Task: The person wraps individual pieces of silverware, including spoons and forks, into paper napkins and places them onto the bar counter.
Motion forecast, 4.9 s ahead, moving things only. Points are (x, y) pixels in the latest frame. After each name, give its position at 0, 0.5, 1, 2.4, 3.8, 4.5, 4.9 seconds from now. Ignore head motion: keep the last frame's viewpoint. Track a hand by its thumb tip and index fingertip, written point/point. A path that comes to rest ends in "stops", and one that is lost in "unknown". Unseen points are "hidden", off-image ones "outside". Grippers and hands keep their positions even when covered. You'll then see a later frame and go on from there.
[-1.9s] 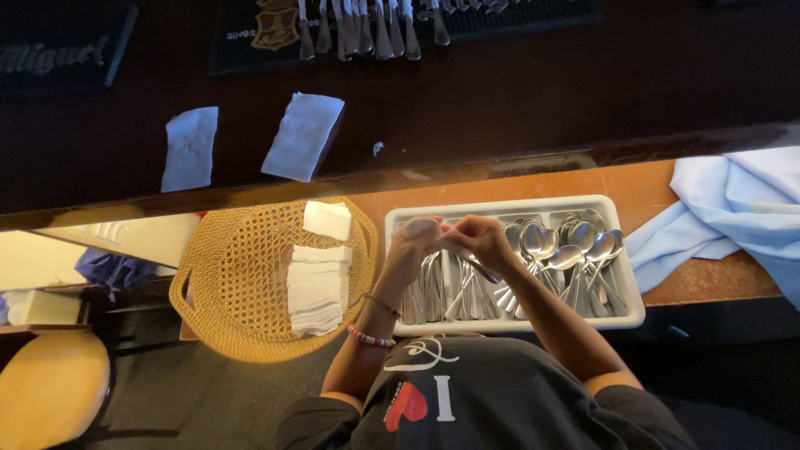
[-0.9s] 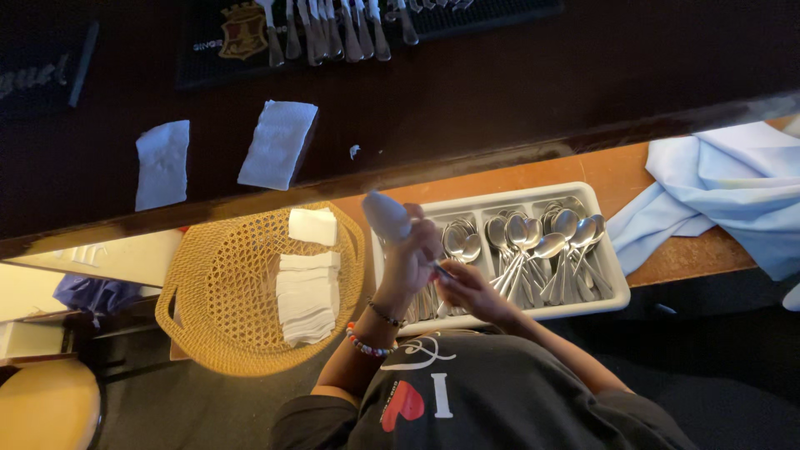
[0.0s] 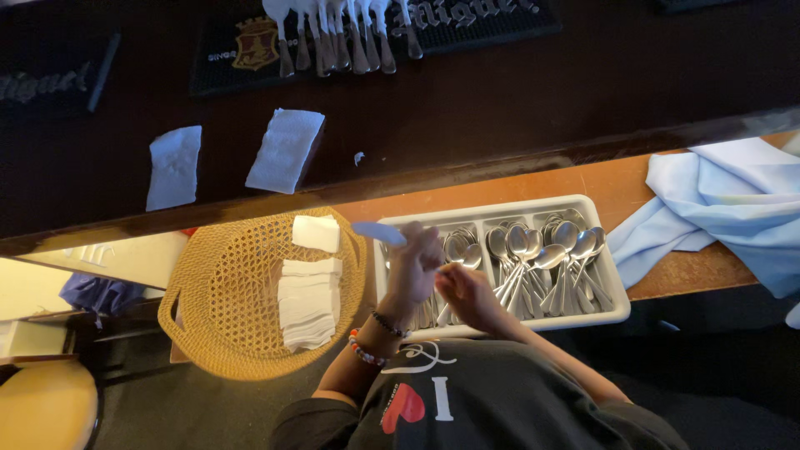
napkin-wrapped cutlery set: (410, 245) (406, 254) (410, 260) (413, 265) (308, 70) (276, 12) (278, 19)
left hand: (434, 235)/(416, 251) (438, 250)/(417, 258) (406, 257)/(402, 222) (417, 260)/(415, 232) (332, 18)/(339, 24) outside/(297, 18) (301, 67)/(278, 71)
right hand: (440, 281)/(440, 280) (435, 290)/(437, 287) (446, 293)/(440, 302) (448, 293)/(442, 302) (420, 141)/(441, 95) (427, 137)/(441, 121) (423, 139)/(435, 129)

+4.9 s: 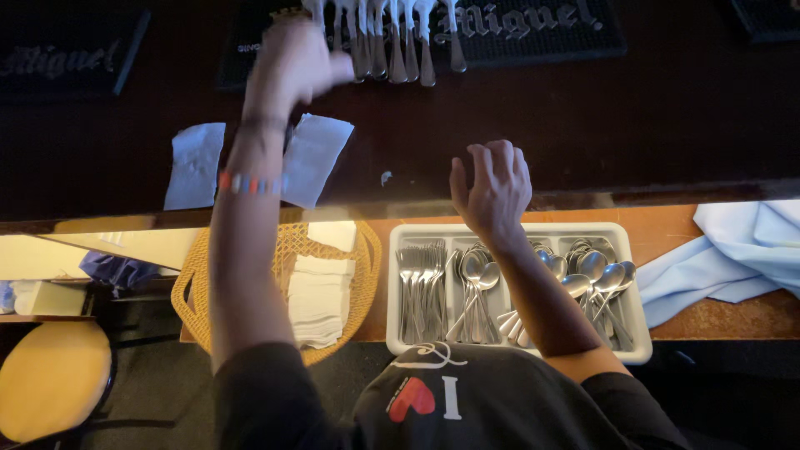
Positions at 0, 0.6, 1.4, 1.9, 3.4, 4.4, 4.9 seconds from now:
napkin-wrapped cutlery set: (333, 23) (344, 37) stops
white paper napkin: (318, 157) (324, 142) (492, 127) (495, 125) (491, 141) (510, 129) (510, 129)
white paper napkin: hidden hidden hidden hidden hidden (527, 152) (507, 154)
left hand: (343, 72)/(320, 73) (320, 126)/(316, 131) (455, 128)/(444, 111) (484, 162)/(472, 146) (449, 115)/(440, 115) (465, 168)/(427, 118) (458, 171)/(466, 164)
right hand: (459, 156)/(472, 148) (464, 146)/(468, 148) (498, 137)/(502, 135) (495, 167)/(496, 150) (544, 116)/(550, 124) (504, 147)/(516, 118) (465, 179)/(483, 164)

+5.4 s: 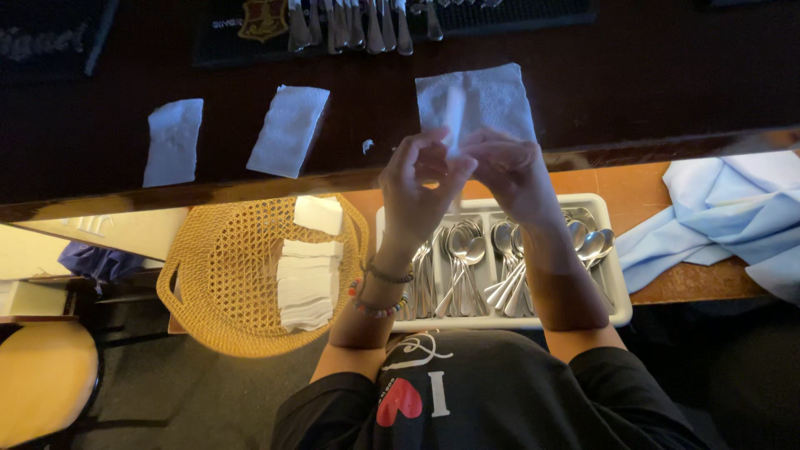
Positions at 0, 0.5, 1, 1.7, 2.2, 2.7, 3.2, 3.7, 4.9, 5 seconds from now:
white paper napkin: (455, 131) (483, 123) (486, 117) (484, 108) (537, 84) stops
white paper napkin: (289, 131) (289, 131) (289, 131) (289, 131) (310, 103) (446, 107) (491, 110) (495, 116) (508, 128) (503, 132)
left hand: (458, 163)/(445, 140) (443, 106)/(445, 110) (445, 114)/(433, 98) (391, 109)/(386, 95) (316, 113)/(305, 115) (399, 116)/(390, 117) (466, 125)/(462, 110) (470, 134)/(476, 127) (443, 148)/(454, 130) (438, 155)/(452, 127)
right hand: (465, 165)/(455, 162) (514, 112)/(538, 94) (519, 97)/(549, 73) (494, 119)/(518, 73) (448, 152)/(456, 109) (464, 113)/(458, 85) (503, 118)/(489, 113) (492, 131)/(488, 127) (536, 105)/(562, 63) (533, 111)/(559, 69)

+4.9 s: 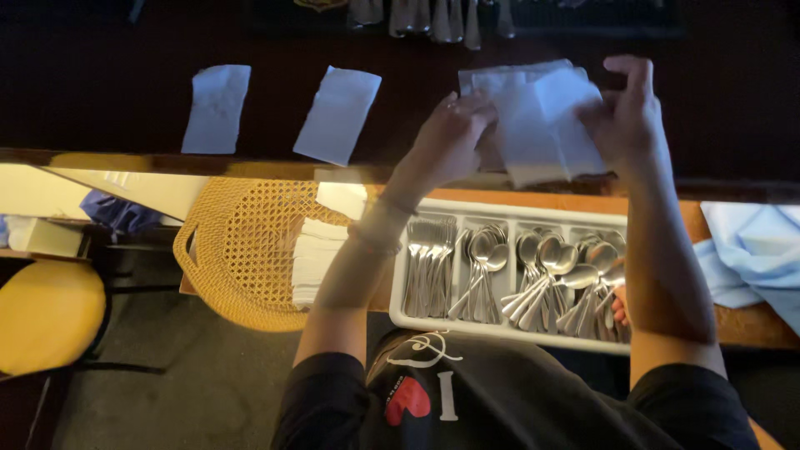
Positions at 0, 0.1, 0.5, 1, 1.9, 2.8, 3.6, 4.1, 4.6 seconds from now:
white paper napkin: (548, 127) (541, 131) (527, 144) (528, 144) (529, 149) (529, 144) (531, 129) stops
metal fork: hidden hidden hidden hidden hidden hidden hidden (430, 248) (455, 210)
left hand: (476, 139)/(491, 123) (470, 147)/(490, 119) (466, 172)/(497, 107) (448, 175)/(474, 147) (461, 170)/(473, 147) (475, 189)/(468, 184) (436, 258)/(431, 247) (444, 257)/(435, 236) (449, 207)/(456, 197)
right hand: (580, 107)/(617, 65) (577, 113)/(613, 72) (586, 124)/(615, 95) (574, 135)/(573, 123) (551, 150)/(570, 131) (563, 131)/(570, 114) (467, 276)/(477, 273) (488, 263)/(492, 264) (487, 240)/(485, 239)

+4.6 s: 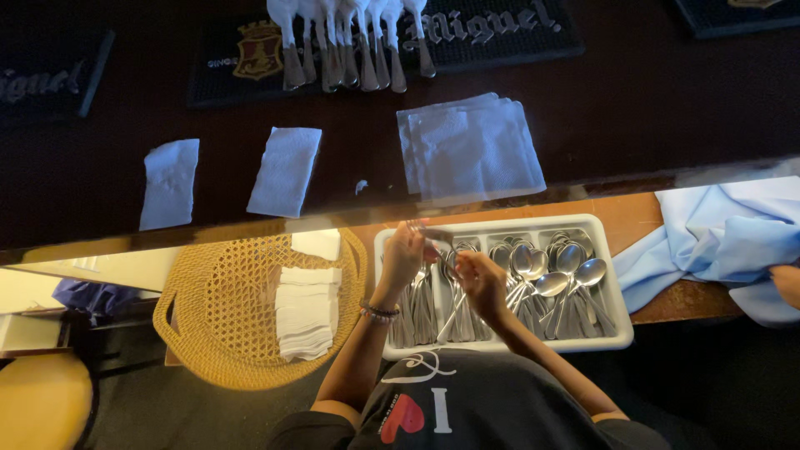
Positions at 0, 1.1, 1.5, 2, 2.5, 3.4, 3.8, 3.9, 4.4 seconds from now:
white paper napkin: (460, 145) (460, 145) (460, 145) (460, 145) (456, 133) (475, 133) (521, 190) (526, 202) (518, 241)
white paper napkin: (470, 149) (470, 149) (470, 149) (470, 149) (461, 133) (476, 134) (521, 191) (527, 203) (518, 242)
white paper napkin: (478, 153) (478, 153) (478, 153) (463, 136) (464, 134) (471, 129) (511, 180) (516, 192) (510, 229)
metal fork: (428, 233) (459, 252) (545, 122) (512, 116) (520, 124) (514, 162) (502, 232) (502, 236) (497, 265)
metal spoon: (468, 269) (461, 255) (541, 117) (512, 116) (520, 124) (514, 162) (502, 232) (502, 236) (497, 265)
left hand: (421, 231)/(426, 221) (434, 220)/(442, 224) (409, 99)/(382, 90) (416, 120)/(407, 105) (429, 112)/(419, 106) (461, 111)/(455, 108) (495, 167)/(489, 154) (498, 176)/(495, 164) (508, 213)/(505, 206)
right hand: (463, 257)/(461, 256) (472, 274)/(462, 257) (527, 134)/(511, 116) (497, 124)/(461, 124) (500, 137)/(467, 132) (504, 155)/(504, 162) (495, 222)/(500, 227) (495, 229)/(500, 234) (494, 257)/(495, 264)

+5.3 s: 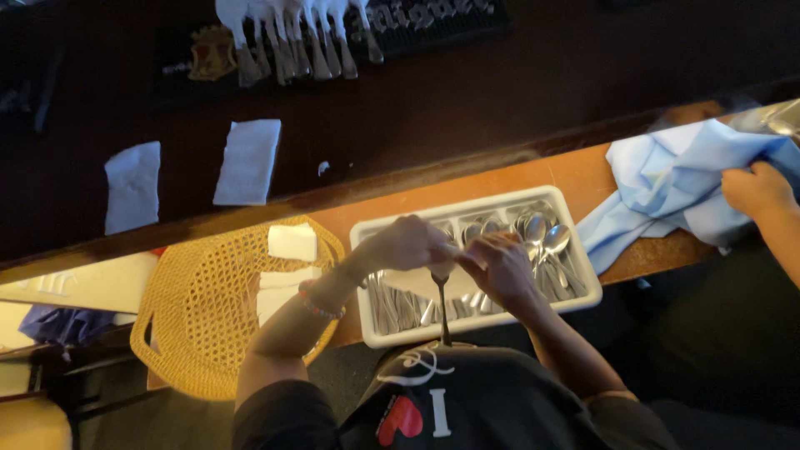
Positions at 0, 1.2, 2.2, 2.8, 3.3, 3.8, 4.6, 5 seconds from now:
white paper napkin: (432, 275) (424, 269) (427, 270) (449, 277) (453, 278) (456, 277) (438, 278) (433, 285)
white paper napkin: (432, 275) (424, 269) (427, 271) (449, 277) (453, 278) (456, 277) (438, 278) (433, 286)
white paper napkin: (432, 275) (423, 271) (426, 272) (447, 279) (452, 279) (454, 279) (437, 279) (432, 286)
metal fork: (441, 288) (443, 289) (446, 293) (448, 299) (448, 299) (453, 302) (444, 297) (445, 300)
metal spoon: (441, 288) (447, 289) (451, 293) (453, 299) (453, 299) (456, 302) (449, 298) (448, 300)
left hand: (447, 261)/(439, 259) (442, 252)/(443, 249) (443, 252)/(443, 234) (446, 253)/(420, 264) (446, 264)/(442, 258) (451, 257)/(442, 235) (441, 255)/(447, 250) (438, 258)/(430, 259)
right hand: (454, 262)/(468, 259) (448, 250)/(448, 249) (443, 277)/(452, 254) (438, 255)/(439, 251) (454, 250)/(445, 245) (452, 253)/(447, 245) (445, 263)/(450, 254) (439, 284)/(436, 269)

